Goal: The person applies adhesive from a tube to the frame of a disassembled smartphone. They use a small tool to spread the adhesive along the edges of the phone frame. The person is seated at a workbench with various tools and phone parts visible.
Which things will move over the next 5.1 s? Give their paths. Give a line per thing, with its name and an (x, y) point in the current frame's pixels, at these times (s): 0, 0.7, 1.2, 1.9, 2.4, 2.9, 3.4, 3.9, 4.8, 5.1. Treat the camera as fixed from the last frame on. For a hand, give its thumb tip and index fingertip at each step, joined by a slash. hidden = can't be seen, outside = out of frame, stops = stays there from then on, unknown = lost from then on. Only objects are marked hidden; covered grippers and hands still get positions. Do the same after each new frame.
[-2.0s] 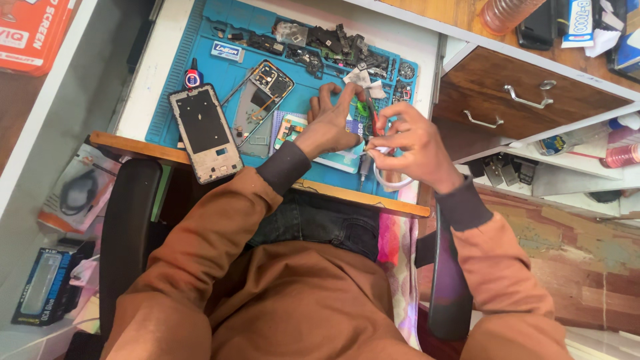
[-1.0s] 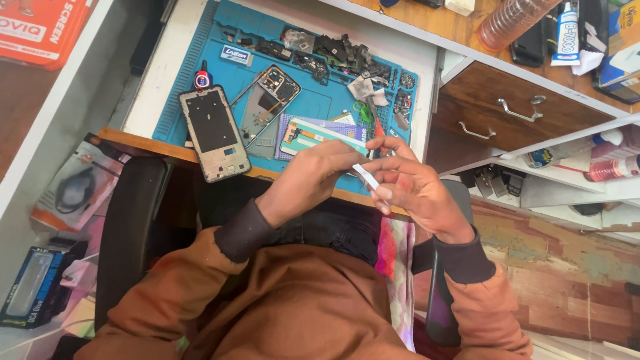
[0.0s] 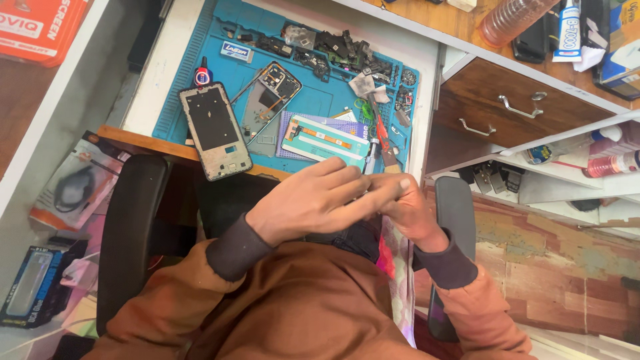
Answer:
white tape roll: hidden (431, 77) (421, 88) stops
teal replacement screen with purple card: (323, 139) (323, 139) (329, 144) (331, 142) (331, 139) (325, 136) (353, 74) (342, 75) (348, 82) (348, 82)
black and silver phone frame: (215, 131) (215, 131) (215, 131) (215, 131) (215, 131) (215, 131) (217, 133) (219, 134) (228, 143) (249, 193)
left hand: (358, 196)/(404, 176) (305, 143)/(300, 115) (313, 165)/(307, 105) (312, 162)/(303, 113) (312, 162)/(300, 112) (278, 110)/(263, 80) (280, 133)/(254, 83) (235, 112)/(186, 64) (228, 90)/(229, 82) (267, 135)/(293, 136)
right hand: (372, 202)/(364, 204) (413, 67)/(412, 82) (322, 119)/(334, 116) (351, 140)/(352, 109) (356, 139)/(355, 111) (330, 162)/(325, 112) (349, 105)/(370, 50) (345, 85)/(366, 51) (420, 50)/(428, 38) (327, 71)/(328, 53)

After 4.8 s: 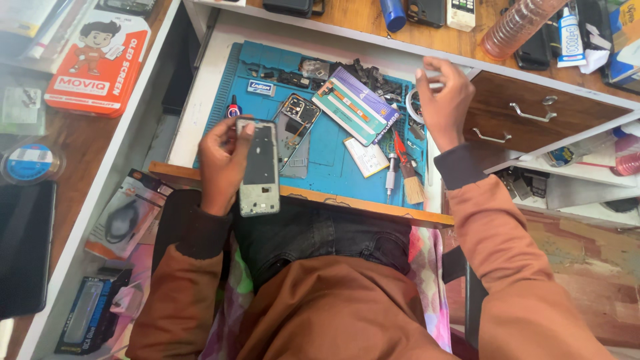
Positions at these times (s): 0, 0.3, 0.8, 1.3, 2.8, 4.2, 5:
black and silver phone frame: (258, 167) (273, 210) (227, 199) (278, 221) (311, 227) (350, 174) (336, 179)
red and black adhesive tube: (233, 113) (233, 113) (229, 113) (326, 146) (353, 158) (436, 126) (363, 169)
small black tube cap: (234, 99) (234, 99) (283, 105) (348, 114) (348, 167) hidden hidden
left hand: (253, 123)/(253, 116) (290, 158)/(312, 157) (216, 132)/(242, 130) (278, 163)/(312, 164) (295, 178)/(336, 173) (349, 178)/(325, 137) (337, 167)/(334, 128)
right hand: (417, 71)/(423, 61) (337, 98)/(336, 82) (222, 116)/(236, 99) (323, 122)/(331, 112) (349, 171)/(343, 163) (471, 119)/(450, 111) (373, 176)/(363, 145)

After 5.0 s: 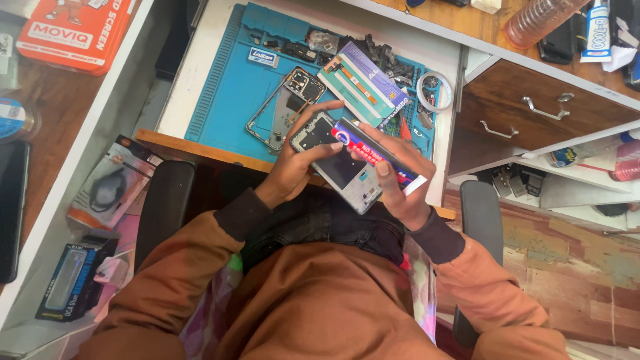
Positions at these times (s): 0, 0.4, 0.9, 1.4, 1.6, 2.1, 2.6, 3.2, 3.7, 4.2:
left hand: (338, 149)/(340, 106) (337, 152)/(345, 113) (339, 154)/(347, 116) stops

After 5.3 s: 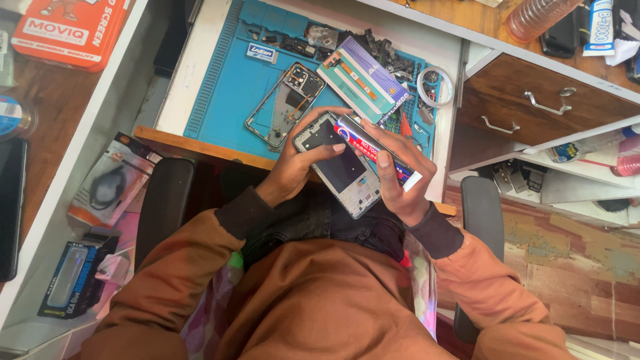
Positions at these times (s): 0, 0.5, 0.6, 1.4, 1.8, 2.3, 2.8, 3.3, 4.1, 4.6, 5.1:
black and silver phone frame: (339, 165) (340, 165) (339, 166) (339, 166) (338, 162) (348, 193) (322, 168) (369, 203) (382, 204) stops
red and black adhesive tube: (376, 152) (378, 153) (379, 154) (377, 153) (382, 157) (334, 126) (309, 117) (343, 126) (350, 132) (357, 136) (359, 136)
small metal blade: hidden hidden hidden hidden hidden hidden hidden (424, 114) (393, 159) (394, 161) (388, 165)
left hand: (342, 148)/(346, 113) (342, 149)/(347, 115) (341, 149)/(346, 114) (342, 149)/(345, 114) (339, 146)/(345, 112) (345, 172)/(364, 148) (315, 153)/(327, 121) (365, 178)/(374, 137) (393, 199)/(400, 157) (399, 200)/(409, 166) (387, 206)/(407, 181)
right hand: (381, 151)/(372, 125) (381, 151)/(374, 128) (383, 151)/(374, 128) (381, 153)/(373, 129) (385, 155)/(377, 132) (371, 136)/(334, 138) (435, 113)/(439, 110) (424, 120)/(431, 117) (399, 162)/(414, 152) (399, 170)/(416, 158) (389, 180)/(404, 165)

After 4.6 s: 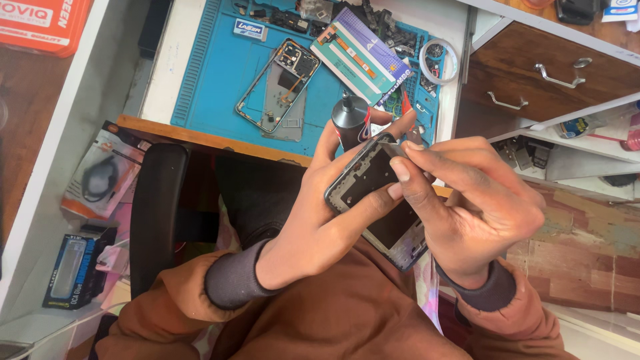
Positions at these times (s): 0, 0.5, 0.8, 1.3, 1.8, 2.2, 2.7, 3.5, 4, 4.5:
black and silver phone frame: (384, 201) (381, 196) (382, 199) (383, 200) (381, 202) (387, 210) (362, 213) (295, 188) (298, 192) (333, 201)
red and black adhesive tube: (352, 121) (355, 121) (356, 124) (356, 125) (357, 128) (350, 126) (330, 121) (256, 105) (264, 106) (305, 115)
small metal blade: (394, 150) (387, 155) (384, 161) (395, 163) (390, 162) (495, 154) (492, 79) (412, 138) (377, 164) (398, 154)
left hand: (399, 194)/(411, 155) (386, 200)/(408, 173) (387, 206)/(409, 166) (404, 205)/(415, 150) (399, 208)/(413, 164) (397, 205)/(409, 179) (369, 203)/(382, 179) (296, 170)/(296, 107) (299, 172)/(306, 112) (337, 182)/(353, 131)
right hand: (400, 160)/(419, 146) (388, 172)/(405, 155) (384, 181)/(398, 164) (402, 180)/(420, 162) (395, 180)/(412, 164) (504, 177)/(510, 156) (496, 89)/(497, 85) (383, 167)/(365, 151) (396, 176)/(379, 171) (414, 163)/(403, 148)

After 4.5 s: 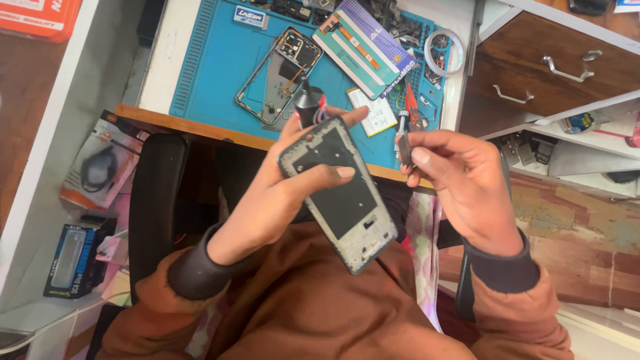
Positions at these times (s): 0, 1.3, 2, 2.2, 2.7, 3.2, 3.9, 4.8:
black and silver phone frame: (338, 195) (381, 214) (382, 216) stops
red and black adhesive tube: (312, 106) (362, 129) (363, 131) (364, 132) (363, 133) (364, 133) (366, 134) (369, 136)
small metal blade: (405, 149) (393, 172) (395, 171) (397, 173) (399, 170) (396, 174) (403, 172) (404, 175)
left hand: (343, 175)/(361, 123) (390, 213)/(414, 164) (392, 217)/(412, 177) (393, 217)/(413, 175) (397, 220)/(417, 165) (396, 219)/(413, 161) (397, 224)/(419, 168) (400, 226)/(419, 179)
right hand: (421, 158)/(410, 143) (398, 184)/(408, 171) (404, 184)/(419, 169) (404, 186)/(420, 171) (407, 180)/(423, 166) (403, 188)/(415, 174) (409, 185)/(428, 171) (410, 185)/(427, 173)

